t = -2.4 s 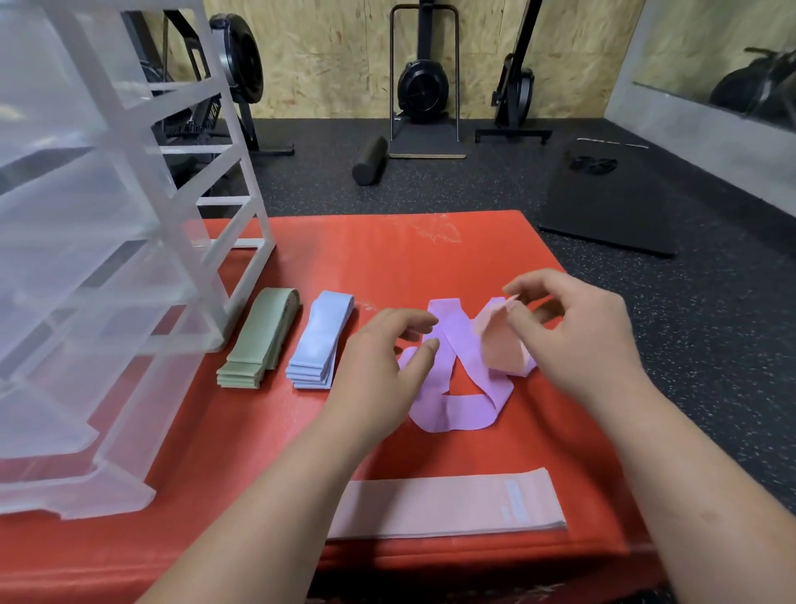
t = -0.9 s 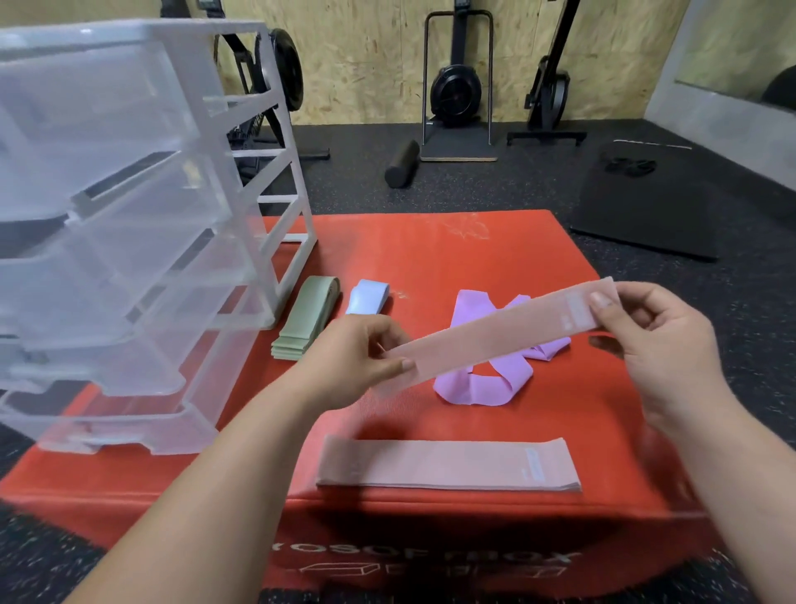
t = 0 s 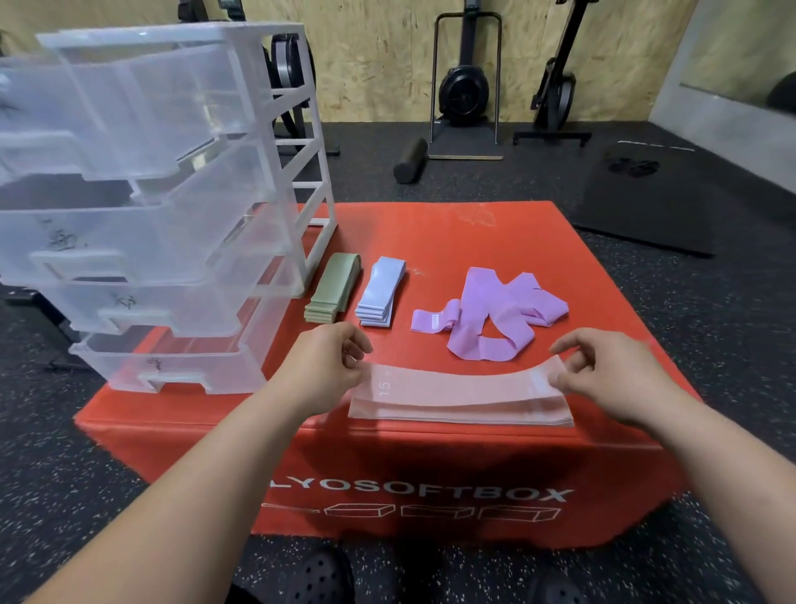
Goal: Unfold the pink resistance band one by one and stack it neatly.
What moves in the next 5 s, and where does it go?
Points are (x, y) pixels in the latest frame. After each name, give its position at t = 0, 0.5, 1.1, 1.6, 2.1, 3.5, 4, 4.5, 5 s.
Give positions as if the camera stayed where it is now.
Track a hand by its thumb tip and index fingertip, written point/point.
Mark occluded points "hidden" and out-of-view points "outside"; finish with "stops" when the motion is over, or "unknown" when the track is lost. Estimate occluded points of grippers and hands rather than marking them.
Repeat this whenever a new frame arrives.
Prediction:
pink resistance band: (458, 387) (459, 400) (460, 402) (457, 402) (472, 405) (465, 407) (417, 377) (392, 391) (405, 398)
stack of pink resistance bands: (460, 412) (460, 412) (461, 409) (459, 406) (473, 408) (460, 411) (410, 392) (390, 399) (402, 404)
left hand: (351, 368)/(369, 356) (365, 382)/(371, 366) (381, 421)/(392, 374) (386, 417)/(394, 367) (434, 415)/(447, 376) (494, 351)/(477, 365) (405, 353)/(403, 352) (334, 377)/(327, 365) (370, 394)/(369, 383)
right hand: (553, 383)/(554, 360) (547, 403)/(550, 378) (558, 431)/(541, 390) (547, 413)/(538, 381) (554, 411)/(561, 395) (477, 380)/(483, 331) (449, 421)/(430, 350) (416, 416)/(404, 368) (411, 389)/(403, 372)

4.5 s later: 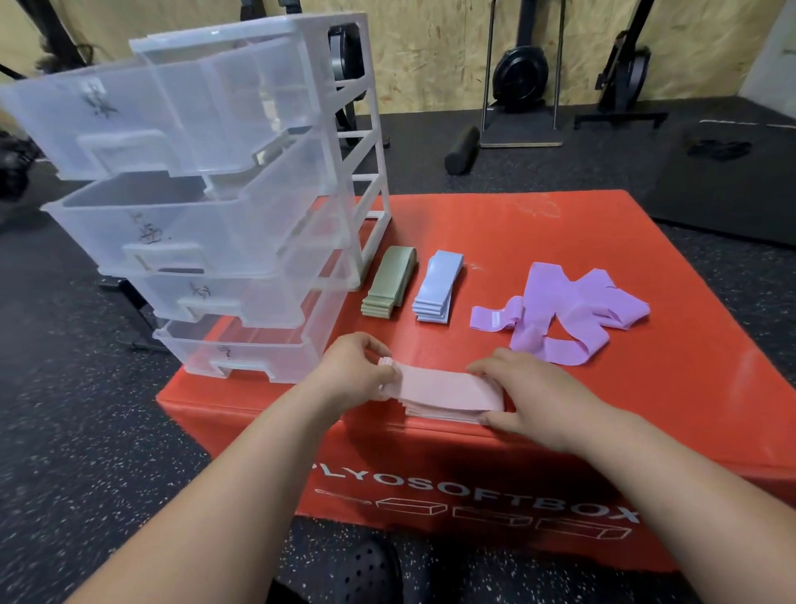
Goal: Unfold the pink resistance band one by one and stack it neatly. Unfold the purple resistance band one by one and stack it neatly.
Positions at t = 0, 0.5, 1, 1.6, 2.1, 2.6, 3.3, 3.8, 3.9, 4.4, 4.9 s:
pink resistance band: (445, 389) (459, 397) (456, 398) (424, 342) (412, 357) (421, 358) (371, 380) stops
stack of pink resistance bands: (445, 397) (457, 404) (455, 404) (423, 352) (411, 362) (420, 362) (371, 385) stops
purple resistance band: (551, 315) (551, 315) (551, 315) (551, 315) (551, 315) (551, 315) (551, 315) (551, 315) (563, 322) (604, 304) (627, 311)
left hand: (393, 373)/(386, 360) (430, 393)/(429, 381) (420, 396)/(427, 366) (400, 352)/(404, 332) (407, 379)/(380, 353) (404, 380)/(382, 353) (463, 357)/(441, 318) (532, 341)/(519, 316) (539, 342)/(531, 315) (568, 322)/(563, 330) (590, 312)/(591, 299)
right hand: (479, 419)/(466, 368) (474, 391)/(464, 371) (471, 401)/(488, 385) (441, 324)/(437, 289) (413, 346)/(412, 324) (426, 363)/(405, 330) (536, 345)/(520, 320) (601, 372)/(587, 354) (605, 366)/(600, 358) (661, 288)/(653, 273) (691, 287)/(684, 264)

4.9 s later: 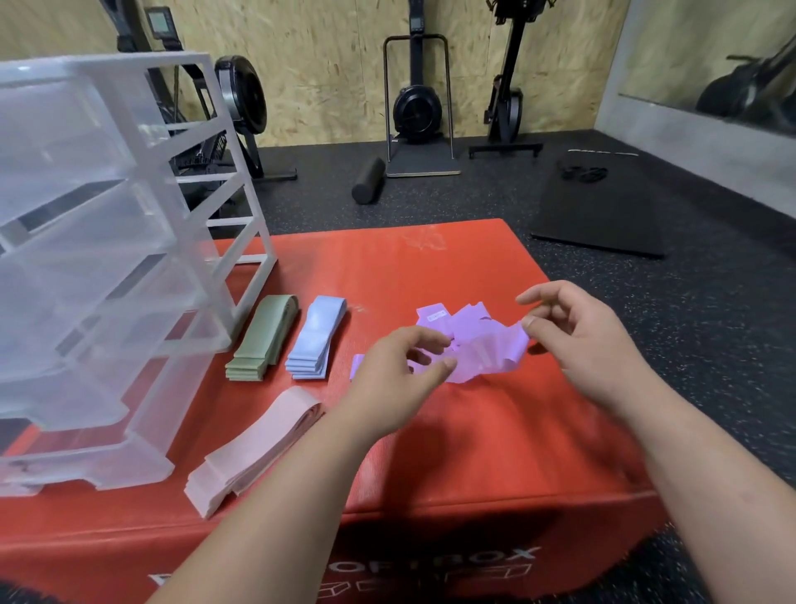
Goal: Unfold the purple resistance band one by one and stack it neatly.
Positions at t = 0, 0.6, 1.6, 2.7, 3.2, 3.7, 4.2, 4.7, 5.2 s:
purple resistance band: (483, 352) (494, 381) (456, 372) (456, 407) (458, 423) (468, 428) (484, 430) (478, 437) (478, 437)
purple resistance band: (423, 326) (423, 326) (423, 326) (423, 326) (423, 326) (423, 326) (423, 326) (413, 349) (411, 331)
left hand: (448, 359)/(448, 345) (461, 375)/(468, 369) (449, 348)/(455, 329) (363, 417)/(369, 394) (350, 407)/(352, 390) (348, 415)/(369, 393) (376, 404)/(380, 377) (388, 358)/(379, 360) (387, 319)/(392, 321)
right hand: (531, 325)/(521, 304) (544, 345)/(529, 343) (447, 330)/(451, 327) (559, 402)/(554, 375) (569, 418)/(550, 390) (579, 423)/(569, 399) (589, 423)/(584, 404) (485, 368)/(486, 353) (416, 340)/(408, 318)

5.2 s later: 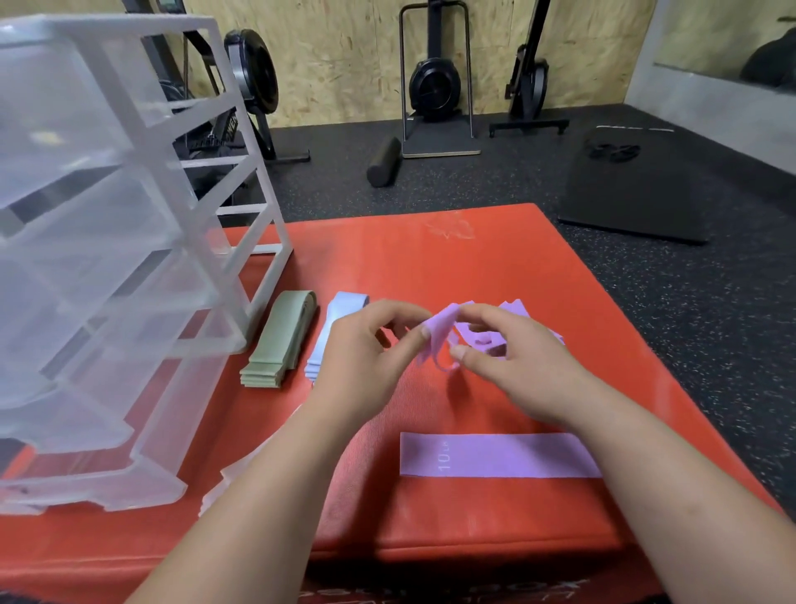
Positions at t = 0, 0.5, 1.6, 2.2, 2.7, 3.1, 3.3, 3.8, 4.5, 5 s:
purple resistance band: (440, 331) (438, 365) (500, 381) (490, 366) (534, 393) (533, 436) (531, 440) (533, 452) stops
left hand: (423, 327)/(430, 331) (411, 329)/(418, 326) (449, 371)/(454, 347) (453, 350)/(453, 331) (423, 374)/(422, 367) (410, 423)/(413, 418) (408, 427)/(412, 422) (410, 442)/(414, 423) (428, 469)/(435, 425) (432, 438)/(435, 402)
right hand: (456, 352)/(447, 327) (448, 357)/(437, 331) (561, 364)/(574, 346) (548, 390)/(544, 376) (650, 405)/(653, 401) (649, 436)/(647, 421) (641, 439)/(638, 421) (639, 455)/(646, 436) (668, 493)/(645, 443) (612, 439)/(601, 400)

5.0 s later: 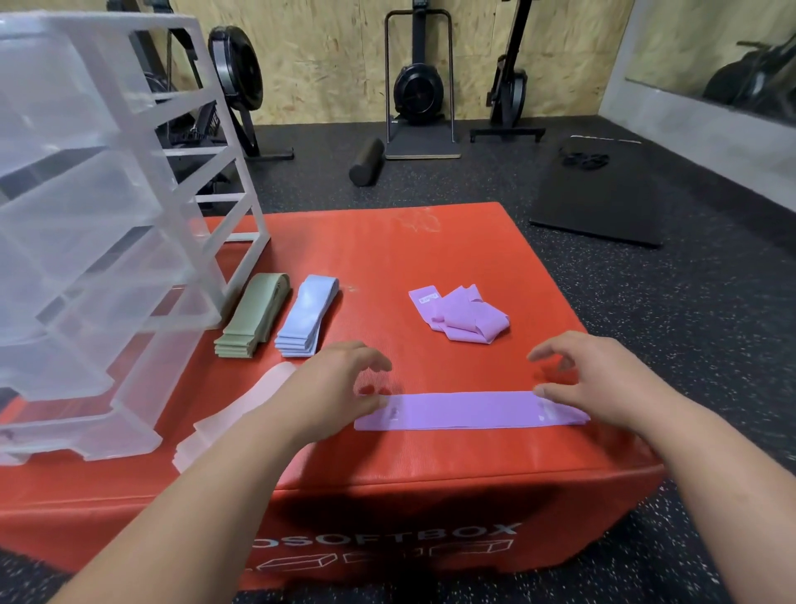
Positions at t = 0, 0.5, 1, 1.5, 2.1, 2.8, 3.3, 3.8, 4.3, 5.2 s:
purple resistance band: (444, 308) (444, 308) (444, 308) (444, 308) (444, 308) (475, 339) (467, 337) (478, 309) (438, 337) (422, 338)
purple resistance band: (478, 319) (466, 315) (462, 285) (500, 332) (486, 321) (531, 335) (518, 323) stops
left hand: (384, 396)/(389, 366) (406, 360)/(412, 338) (395, 342)/(399, 324) (410, 346)/(413, 330) (419, 345)/(423, 331) (423, 339)/(421, 318) (435, 344)/(436, 322) (432, 309)/(432, 299) (417, 305)/(417, 309) (390, 301)/(394, 296)
right hand: (536, 395)/(528, 363) (462, 330)/(464, 308) (487, 248)/(481, 243) (546, 356)/(551, 346) (489, 324)/(486, 317) (553, 324)/(531, 311) (504, 353)/(511, 348) (515, 268)/(518, 251) (460, 327)/(433, 307) (419, 316)/(404, 297)

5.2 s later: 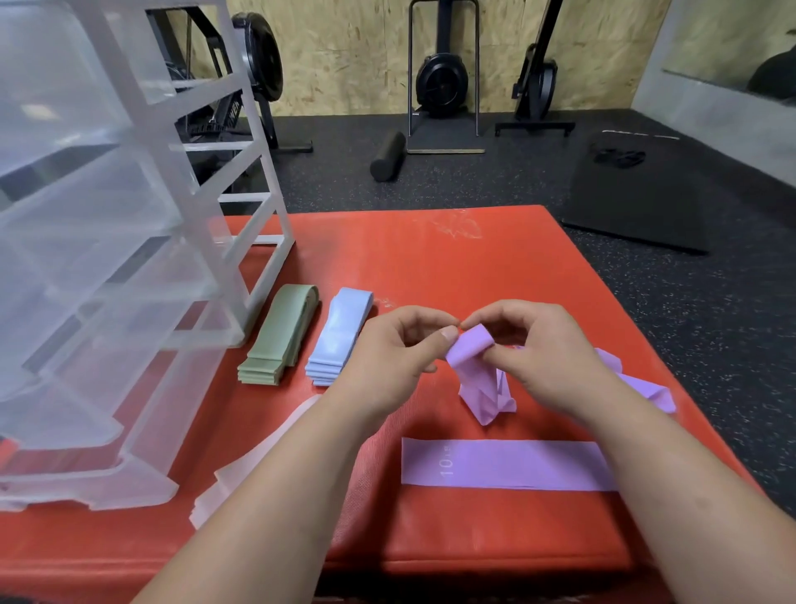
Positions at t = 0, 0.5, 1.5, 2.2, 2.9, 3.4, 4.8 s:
purple resistance band: (480, 374) (465, 372) (462, 344) (532, 418) (541, 463) (532, 457) (539, 465)
left hand: (447, 332)/(452, 326) (423, 313)/(425, 299) (386, 297)/(385, 292) (398, 390)/(391, 368) (417, 415)/(427, 415) (411, 417)/(420, 419) (417, 448)/(425, 437)
right hand: (481, 350)/(465, 330) (490, 390)/(462, 349) (509, 380)/(517, 367) (650, 452)/(631, 395) (641, 455)/(645, 448) (642, 463)/(655, 447) (673, 477)/(671, 451)

